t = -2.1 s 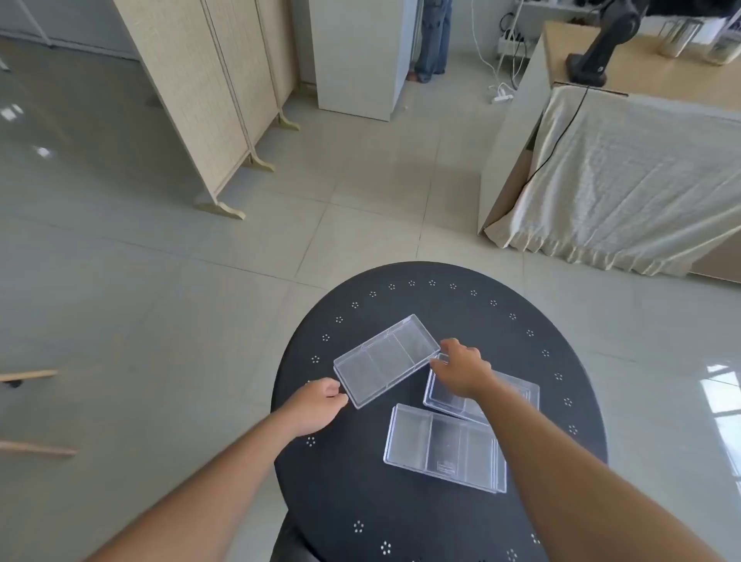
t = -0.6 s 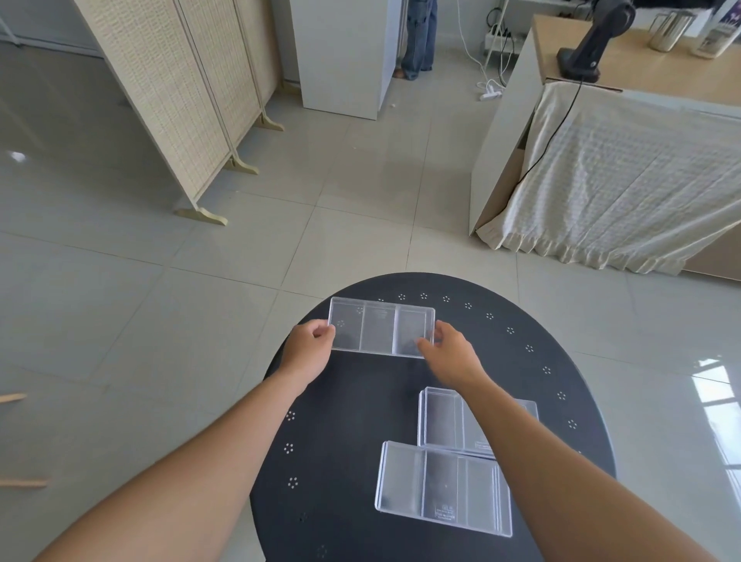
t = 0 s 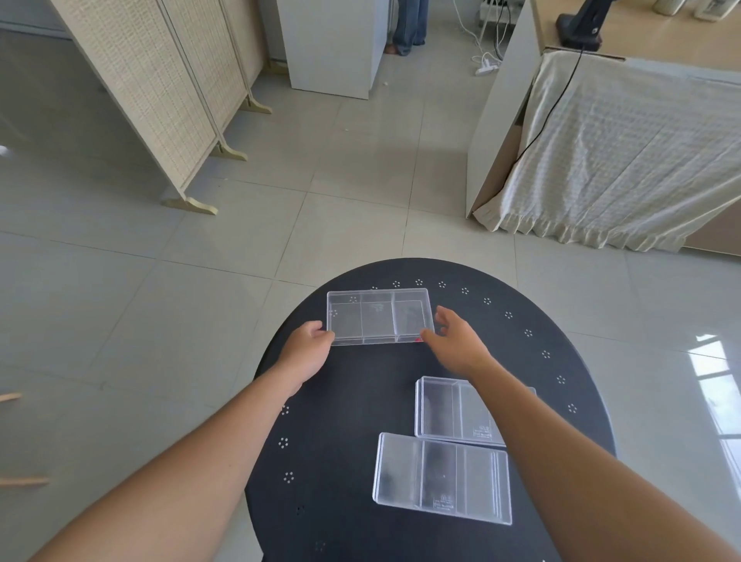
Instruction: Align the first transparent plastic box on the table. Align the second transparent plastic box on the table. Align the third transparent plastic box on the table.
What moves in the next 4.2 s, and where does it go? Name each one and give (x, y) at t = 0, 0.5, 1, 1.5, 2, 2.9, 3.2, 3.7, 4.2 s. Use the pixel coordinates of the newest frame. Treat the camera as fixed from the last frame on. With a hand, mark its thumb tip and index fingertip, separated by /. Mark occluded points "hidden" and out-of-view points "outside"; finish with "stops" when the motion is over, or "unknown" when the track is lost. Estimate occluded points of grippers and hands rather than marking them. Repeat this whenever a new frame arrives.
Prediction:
transparent plastic box: (472, 413) (475, 412) (478, 416) (486, 414) (475, 424) (483, 391) stops
left hand: (330, 336)/(330, 329) (365, 406)/(369, 397) (422, 436)/(417, 423) (423, 429)/(425, 409) (431, 442)/(428, 395) (432, 414)/(428, 378) (396, 419)/(398, 406) (386, 486)/(389, 479) (392, 469)/(391, 486)
right hand: (423, 331)/(436, 310) (526, 409)/(538, 387) (541, 462)/(534, 457) (557, 455)/(557, 430) (549, 454)/(544, 420) (539, 416)/(547, 384) (544, 460)/(554, 432) (519, 542)/(522, 511) (535, 541)/(538, 509)

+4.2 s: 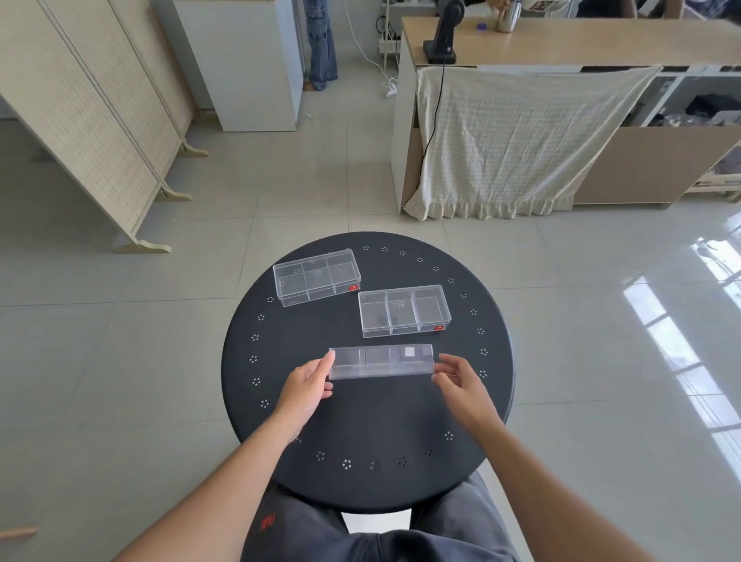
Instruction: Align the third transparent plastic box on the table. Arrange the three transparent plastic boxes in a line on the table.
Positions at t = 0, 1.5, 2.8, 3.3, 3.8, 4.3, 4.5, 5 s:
transparent plastic box: (404, 312) (404, 312) (404, 312) (401, 310) (371, 310) (324, 315) (319, 316) (313, 316)
left hand: (332, 353)/(337, 373) (282, 309)/(279, 292) (312, 300)/(307, 279) (373, 328)/(373, 304) (340, 332)/(340, 308) (285, 337)/(291, 315) (269, 345)/(285, 314) (263, 346)/(279, 314)
right hand: (438, 378)/(440, 361) (379, 296)/(384, 277) (378, 286)/(385, 268) (430, 315)/(431, 299) (402, 321)/(399, 301) (357, 326)/(350, 308) (350, 329)/(345, 310) (343, 331)/(338, 309)

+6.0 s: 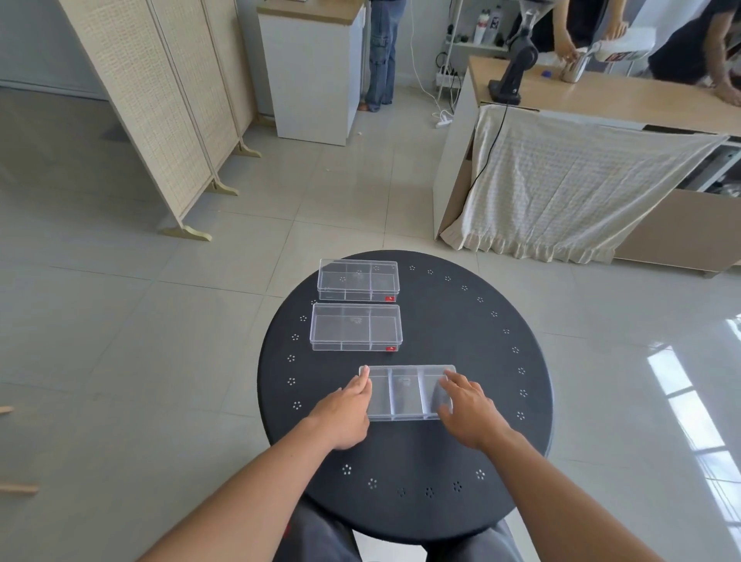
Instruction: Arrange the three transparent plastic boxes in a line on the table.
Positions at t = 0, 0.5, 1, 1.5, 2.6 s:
transparent plastic box: (408, 392) (365, 389) (358, 387) (356, 376) (357, 356)
left hand: (359, 409)/(369, 376) (317, 405)/(324, 373) (325, 403)/(323, 367) (329, 391)/(327, 358) (328, 370)/(329, 340)
right hand: (446, 406)/(442, 384) (404, 408)/(400, 375) (390, 406)/(392, 373) (381, 392)/(385, 364) (382, 370)/(386, 343)

